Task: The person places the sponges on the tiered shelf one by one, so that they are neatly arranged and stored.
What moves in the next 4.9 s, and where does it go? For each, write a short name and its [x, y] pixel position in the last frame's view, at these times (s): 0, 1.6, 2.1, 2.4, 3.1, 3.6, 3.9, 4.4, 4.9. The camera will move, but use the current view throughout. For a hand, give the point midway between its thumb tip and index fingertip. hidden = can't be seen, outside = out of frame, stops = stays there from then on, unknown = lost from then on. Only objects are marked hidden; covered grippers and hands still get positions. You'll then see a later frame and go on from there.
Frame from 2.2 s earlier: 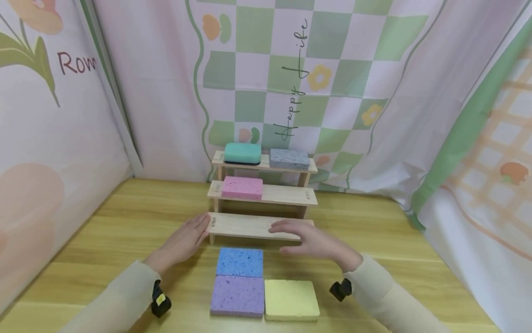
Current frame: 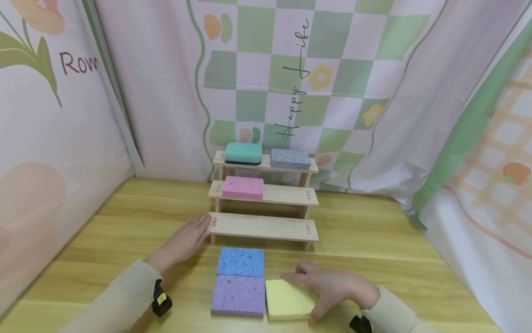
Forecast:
yellow sponge: [292, 299] [295, 273] [293, 252] [293, 241] [292, 216] [292, 202] [292, 199] [292, 195] [291, 191]
right hand: [306, 299] [314, 270] [314, 251] [312, 241] [310, 216] [310, 204] [309, 200] [309, 197] [308, 193]

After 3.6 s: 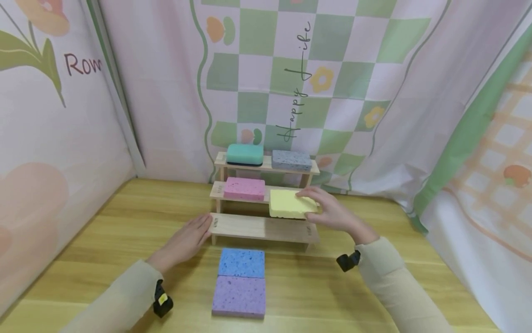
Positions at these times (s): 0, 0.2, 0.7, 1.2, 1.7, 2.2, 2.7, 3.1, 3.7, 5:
yellow sponge: [293, 203] [293, 200] [293, 196] [292, 192] stops
right hand: [311, 205] [310, 201] [310, 198] [309, 195] [309, 193] [308, 192] [308, 192] [308, 192] [304, 195] [268, 247]

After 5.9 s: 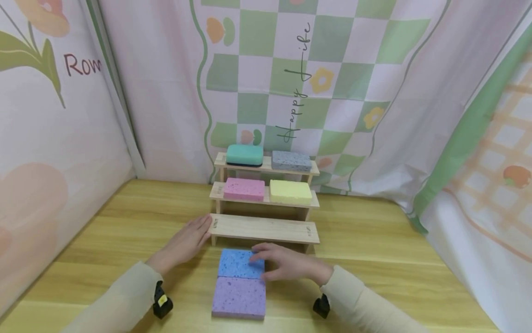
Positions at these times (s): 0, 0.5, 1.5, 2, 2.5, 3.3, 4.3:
blue sponge: [242, 264] [242, 263] [242, 262] [242, 262] [244, 262] [249, 262] [248, 252]

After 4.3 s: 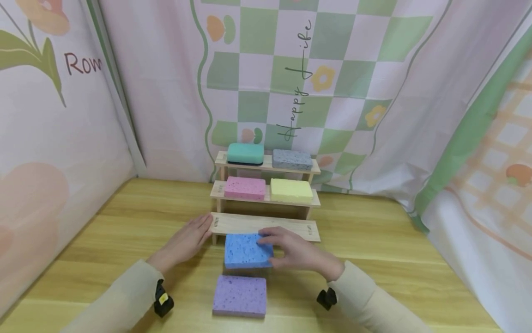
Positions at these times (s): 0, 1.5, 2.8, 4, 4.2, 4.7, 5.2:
blue sponge: [249, 251] [243, 222] stops
right hand: [274, 251] [265, 225] [264, 224] [265, 227] [263, 231] [262, 247] [264, 270]

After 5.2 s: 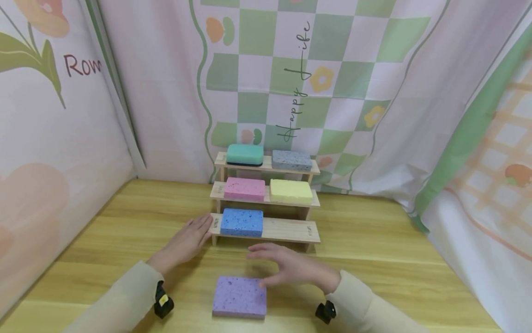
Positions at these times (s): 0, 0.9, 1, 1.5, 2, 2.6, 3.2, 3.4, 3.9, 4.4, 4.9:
purple sponge: [239, 297] [239, 297] [239, 297] [239, 297] [239, 297] [240, 297] [242, 295] [244, 292] [250, 281] [258, 266] [265, 249]
right hand: [264, 271] [267, 294] [268, 297] [267, 304] [264, 303] [263, 303] [267, 298] [268, 294] [276, 280] [283, 266] [290, 252]

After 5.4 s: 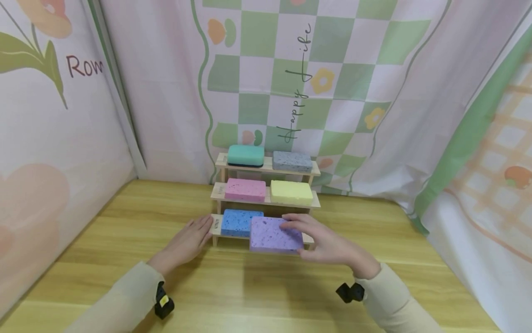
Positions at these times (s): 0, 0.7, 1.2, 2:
purple sponge: [276, 235] [291, 227] stops
right hand: [301, 240] [313, 231] stops

